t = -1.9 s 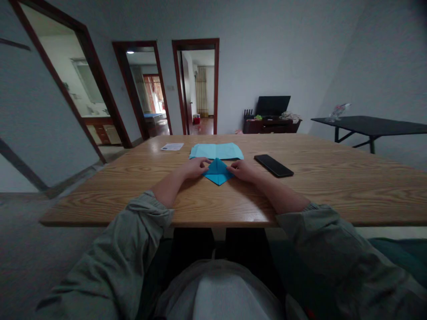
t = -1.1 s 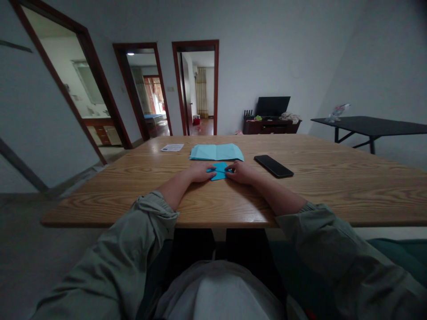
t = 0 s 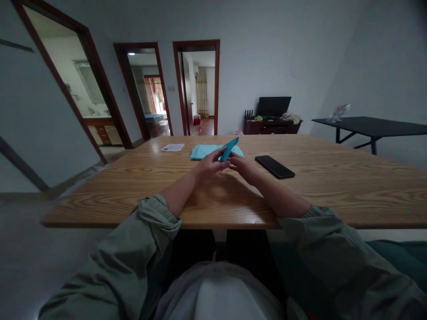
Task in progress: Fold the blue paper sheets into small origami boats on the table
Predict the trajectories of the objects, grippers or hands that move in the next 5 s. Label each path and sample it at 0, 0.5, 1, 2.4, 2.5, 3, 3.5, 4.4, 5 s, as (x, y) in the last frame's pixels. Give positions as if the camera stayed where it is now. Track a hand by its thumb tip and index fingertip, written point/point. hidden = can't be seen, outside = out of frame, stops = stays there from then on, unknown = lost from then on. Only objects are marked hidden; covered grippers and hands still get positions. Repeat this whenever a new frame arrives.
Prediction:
bright blue origami boat: (229, 149) (228, 157) (223, 171) (222, 171) (222, 172) (220, 171) (222, 173) (222, 167) (227, 161)
left hand: (230, 163)/(228, 147) (217, 166)/(228, 152) (214, 180)/(218, 173) (220, 177)/(221, 172) (223, 180)/(223, 170) (223, 182)/(222, 169) (222, 171)/(222, 168) (222, 169)/(223, 161) (224, 159)/(226, 149)
right hand: (227, 159)/(221, 149) (232, 155)/(225, 154) (232, 174)/(229, 170) (230, 175)/(221, 169) (229, 177)/(219, 169) (224, 177)/(220, 169) (221, 177)/(220, 171) (225, 173)/(220, 164) (229, 159)/(225, 157)

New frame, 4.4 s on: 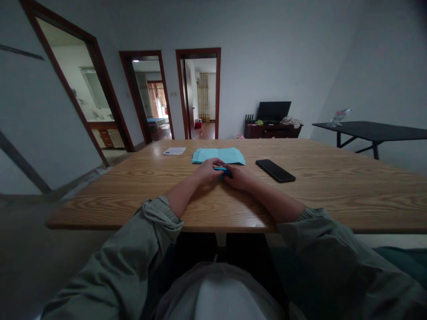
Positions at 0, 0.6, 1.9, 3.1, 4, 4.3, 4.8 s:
bright blue origami boat: (223, 171) (228, 164) (224, 169) (224, 168) (223, 162) stops
left hand: (223, 172)/(224, 164) (225, 163)/(227, 153) (225, 170)/(223, 161) (226, 166)/(221, 171) (222, 165)/(222, 156) (221, 169)/(222, 160) (219, 170)/(220, 162)
right hand: (226, 176)/(222, 168) (230, 163)/(226, 160) (227, 165)/(225, 163) (227, 163)/(228, 173) (229, 165)/(225, 159) stops

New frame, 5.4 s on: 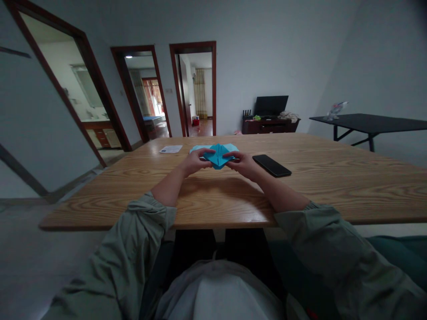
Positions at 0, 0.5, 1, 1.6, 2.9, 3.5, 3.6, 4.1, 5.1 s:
bright blue origami boat: (218, 156) (218, 162) (220, 169) (219, 174) (220, 176) (222, 178) (222, 177) (221, 177) (186, 147)
left hand: (213, 164)/(215, 153) (219, 162)/(217, 155) (219, 166)/(219, 164) (219, 167)/(218, 165) (203, 172)/(213, 172) (212, 182)/(215, 174) (212, 180)/(215, 174) (209, 178)/(212, 173) (182, 155)/(183, 151)
right hand: (225, 163)/(222, 157) (222, 161)/(227, 155) (221, 162)/(222, 162) (222, 166)/(223, 167) (233, 174)/(227, 174) (232, 173)/(227, 173) (230, 171)/(227, 171) (232, 171)/(228, 171) (233, 162)/(231, 160)

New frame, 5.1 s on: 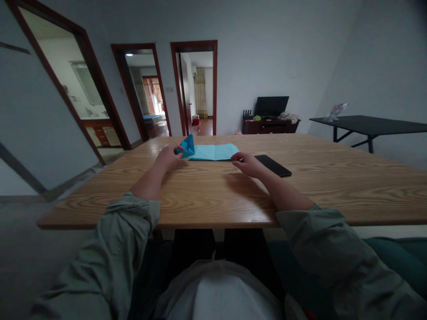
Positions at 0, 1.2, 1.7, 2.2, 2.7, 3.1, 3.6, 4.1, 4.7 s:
bright blue origami boat: (187, 147) (163, 156) stops

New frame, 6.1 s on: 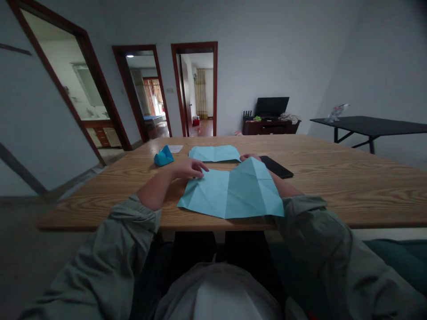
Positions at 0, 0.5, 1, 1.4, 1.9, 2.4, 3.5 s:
light blue creased paper sheet: (232, 191) (232, 186) (218, 180) (219, 185) (220, 184) (216, 182) (221, 183)
left hand: (204, 178)/(209, 174) (213, 187)/(215, 171) (207, 168)/(210, 164) (212, 170)/(216, 166) (209, 177)/(206, 170) (207, 184)/(205, 168) (203, 175)/(202, 161)

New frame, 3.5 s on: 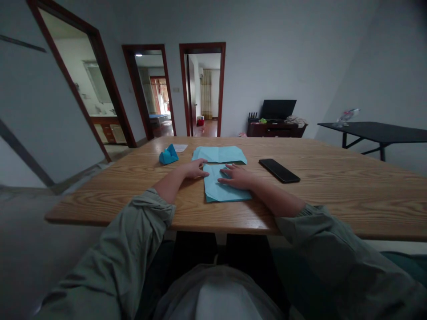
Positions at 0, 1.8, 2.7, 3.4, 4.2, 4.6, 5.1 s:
light blue creased paper sheet: (225, 184) (227, 171) (222, 175) (223, 170) (222, 178) (220, 177) (225, 177)
left hand: (208, 176)/(207, 162) (213, 170)/(204, 153) (212, 168)/(213, 164) (214, 169)/(214, 161) (230, 188)/(230, 175) (229, 186)/(223, 169) (226, 187)/(220, 171)
right hand: (218, 182)/(220, 171) (234, 160)/(236, 149) (233, 169)/(229, 167) (239, 156)/(233, 156) (223, 173)/(221, 168) (223, 182)/(220, 177) (234, 170)/(231, 167)

